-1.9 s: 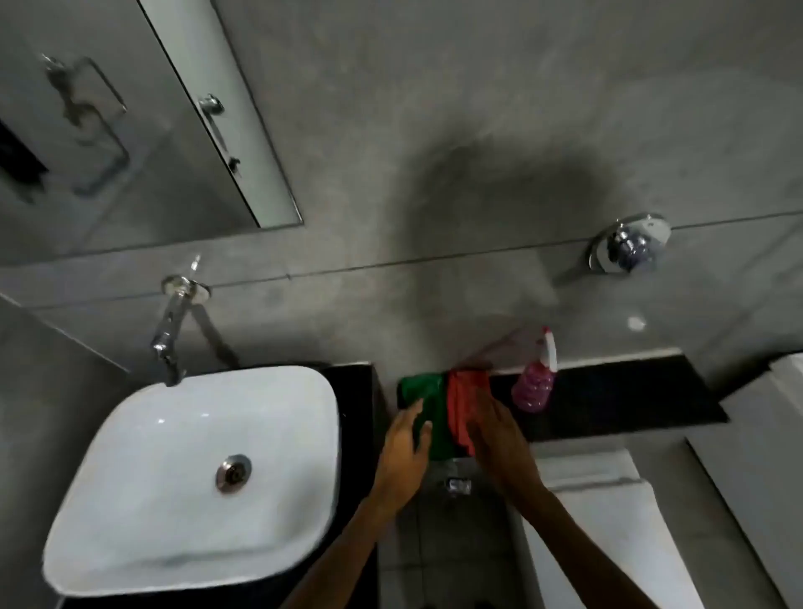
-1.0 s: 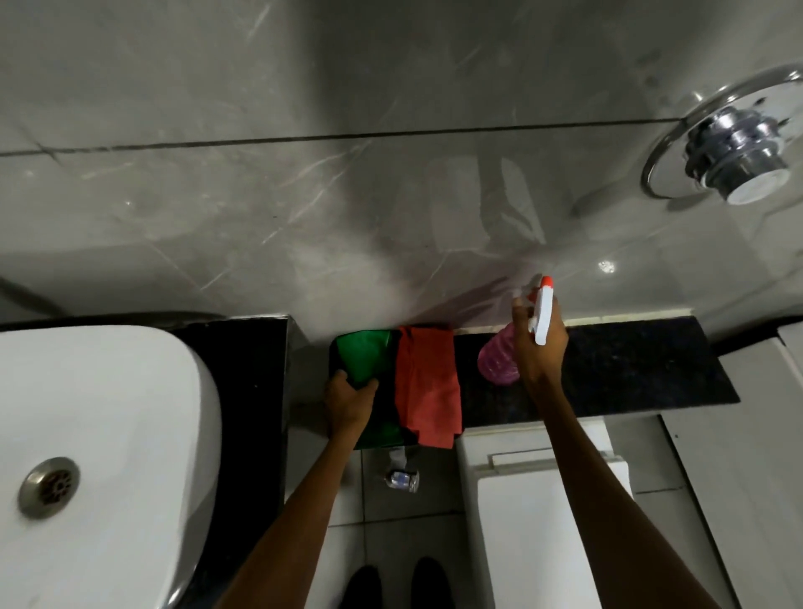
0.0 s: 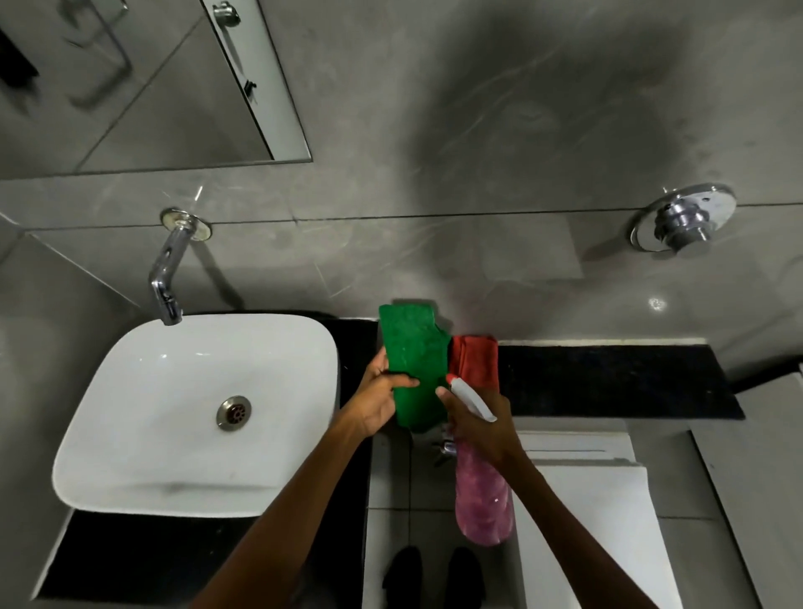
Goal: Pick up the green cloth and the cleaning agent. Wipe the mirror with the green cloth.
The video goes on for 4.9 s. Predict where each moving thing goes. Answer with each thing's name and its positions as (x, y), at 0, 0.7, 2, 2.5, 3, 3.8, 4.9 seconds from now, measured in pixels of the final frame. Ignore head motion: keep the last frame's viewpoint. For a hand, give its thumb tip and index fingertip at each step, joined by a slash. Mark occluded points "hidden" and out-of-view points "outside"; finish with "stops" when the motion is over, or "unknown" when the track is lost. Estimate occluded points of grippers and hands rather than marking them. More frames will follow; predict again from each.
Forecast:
green cloth: (415, 365) (458, 366) outside outside outside hidden hidden
pink spray bottle: (479, 471) (547, 374) hidden hidden hidden hidden hidden
left hand: (417, 390)/(415, 346) (455, 389)/(456, 351) outside outside outside outside outside
right hand: (440, 394)/(448, 404) (544, 354)/(550, 343) outside outside outside unknown

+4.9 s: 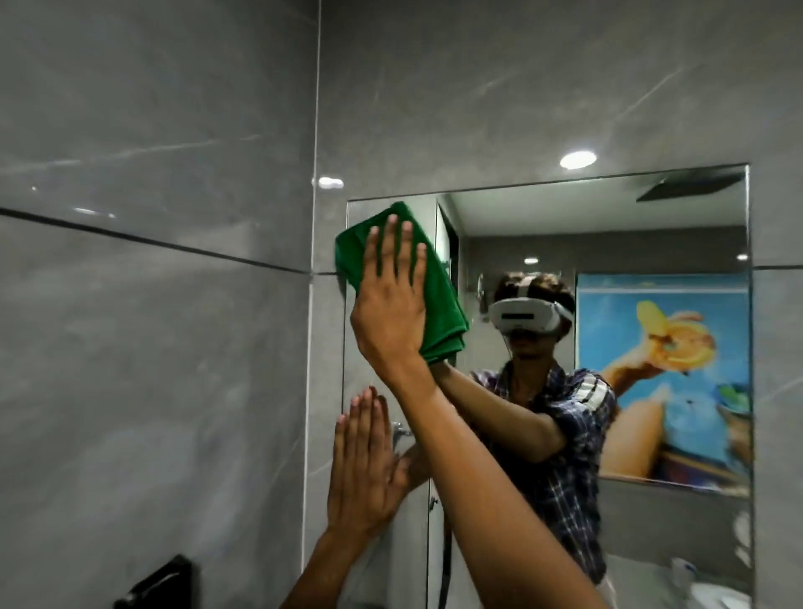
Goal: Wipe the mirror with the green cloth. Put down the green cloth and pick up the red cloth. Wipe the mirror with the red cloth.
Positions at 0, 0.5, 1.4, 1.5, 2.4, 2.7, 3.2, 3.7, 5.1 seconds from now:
green cloth: (404, 284) (686, 418) outside outside outside outside stops
red cloth: hidden hidden outside outside outside outside outside outside (497, 411)
left hand: (398, 449)/(377, 399) (398, 452)/(376, 403) outside outside outside outside outside (721, 465)/(702, 445) (383, 445)/(367, 394)
right hand: (366, 284)/(380, 230) (636, 396)/(711, 347) outside outside outside outside outside outside (475, 428)/(484, 366)

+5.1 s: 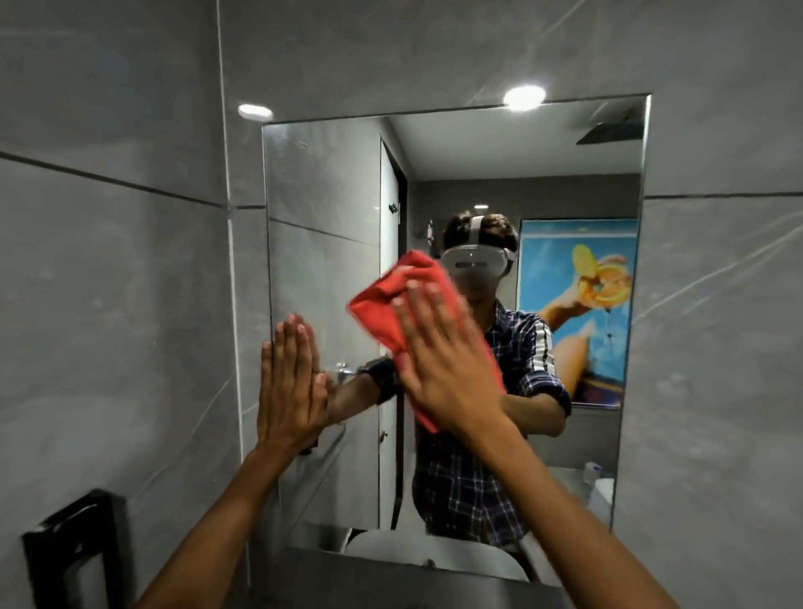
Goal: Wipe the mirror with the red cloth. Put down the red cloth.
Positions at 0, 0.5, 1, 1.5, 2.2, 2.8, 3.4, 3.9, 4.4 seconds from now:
red cloth: (420, 333) (488, 249) (401, 291) (571, 154) (345, 265) (511, 312) (339, 412) outside outside
left hand: (317, 373)/(298, 326) (325, 371)/(304, 325) (322, 370)/(302, 326) (324, 374)/(303, 328) (325, 371)/(304, 326) (325, 373)/(301, 326) (341, 436)/(347, 402) outside outside
right hand: (402, 351)/(410, 293) (455, 239)/(504, 202) (381, 313)/(386, 248) (531, 153)/(591, 103) (323, 293)/(317, 228) (473, 304)/(523, 266) (352, 404)/(355, 348) outside outside

